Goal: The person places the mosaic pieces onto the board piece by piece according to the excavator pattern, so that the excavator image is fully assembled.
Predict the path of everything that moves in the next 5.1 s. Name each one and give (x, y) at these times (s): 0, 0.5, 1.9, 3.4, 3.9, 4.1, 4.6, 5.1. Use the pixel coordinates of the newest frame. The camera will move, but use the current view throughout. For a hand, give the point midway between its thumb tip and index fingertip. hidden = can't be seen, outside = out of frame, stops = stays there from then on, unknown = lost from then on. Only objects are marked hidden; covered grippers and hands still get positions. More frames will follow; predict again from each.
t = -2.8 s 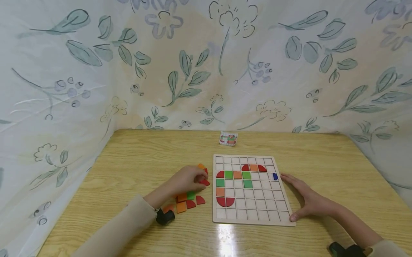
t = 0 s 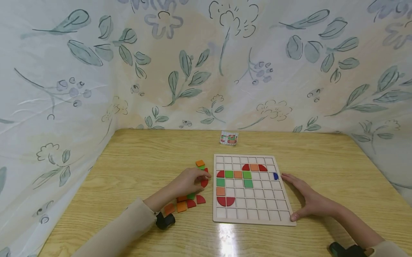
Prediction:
red quarter-circle tile: (205, 183) (205, 183) (200, 181) (201, 183) (203, 185) (203, 185) (205, 183) (213, 176)
left hand: (209, 185) (209, 185) (206, 184) (207, 185) (207, 187) (208, 187) (211, 188) (221, 179)

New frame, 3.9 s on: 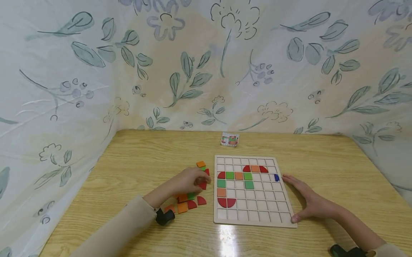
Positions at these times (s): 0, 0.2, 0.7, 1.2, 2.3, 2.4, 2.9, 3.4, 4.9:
red quarter-circle tile: (203, 186) (204, 186) (206, 184) (214, 177) (257, 175) stops
left hand: (208, 188) (208, 188) (212, 189) (221, 180) (262, 176) (262, 176) (263, 175) (263, 175) (192, 184)

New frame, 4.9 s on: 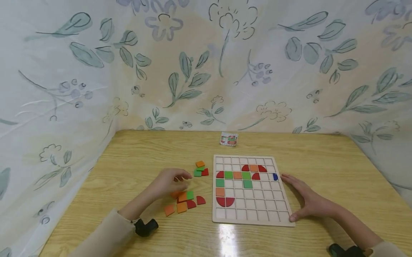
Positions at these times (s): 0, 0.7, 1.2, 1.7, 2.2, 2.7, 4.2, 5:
light green square tile: (190, 195) (191, 191) (191, 184) (191, 183) (191, 181) (210, 179) (250, 183) (257, 184)
left hand: (191, 184) (196, 193) (197, 185) (198, 184) (196, 182) (215, 181) (257, 185) (264, 186)

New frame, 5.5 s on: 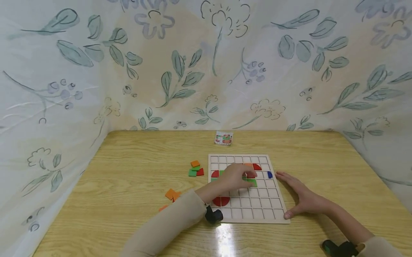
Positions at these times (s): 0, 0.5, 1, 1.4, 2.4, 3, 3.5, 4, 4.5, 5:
dark green square tile: (192, 173) (192, 173) (192, 173) (193, 174) (192, 178) (196, 174) (224, 178) (252, 178) (259, 175) (259, 175)
left hand: (257, 182) (218, 178) (197, 176) (195, 175) (196, 179) (200, 175) (229, 181) (258, 180) (265, 177) (262, 174)

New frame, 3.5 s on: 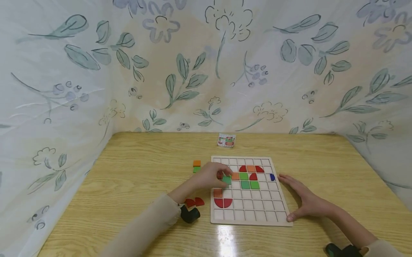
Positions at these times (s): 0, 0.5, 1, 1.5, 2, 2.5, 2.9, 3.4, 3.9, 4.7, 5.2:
dark green square tile: (227, 179) (255, 179) (262, 177) stops
left hand: (232, 182) (260, 181) (267, 179) (264, 176) (236, 164) (205, 161) (201, 168) (202, 170) (199, 173) stops

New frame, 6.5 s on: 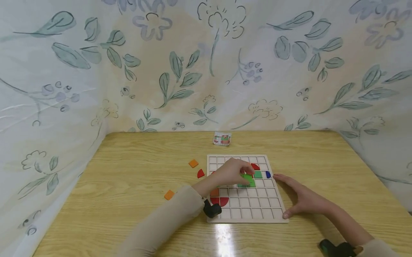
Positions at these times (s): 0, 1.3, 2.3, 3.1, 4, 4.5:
light green square tile: (248, 178) (259, 183) (259, 183) (259, 183) (259, 183) hidden
orange square tile: (193, 163) (193, 163) (194, 166) (193, 167) (241, 178) (263, 185)
left hand: (253, 181) (257, 183) (197, 167) (197, 168) (246, 181) (269, 186)

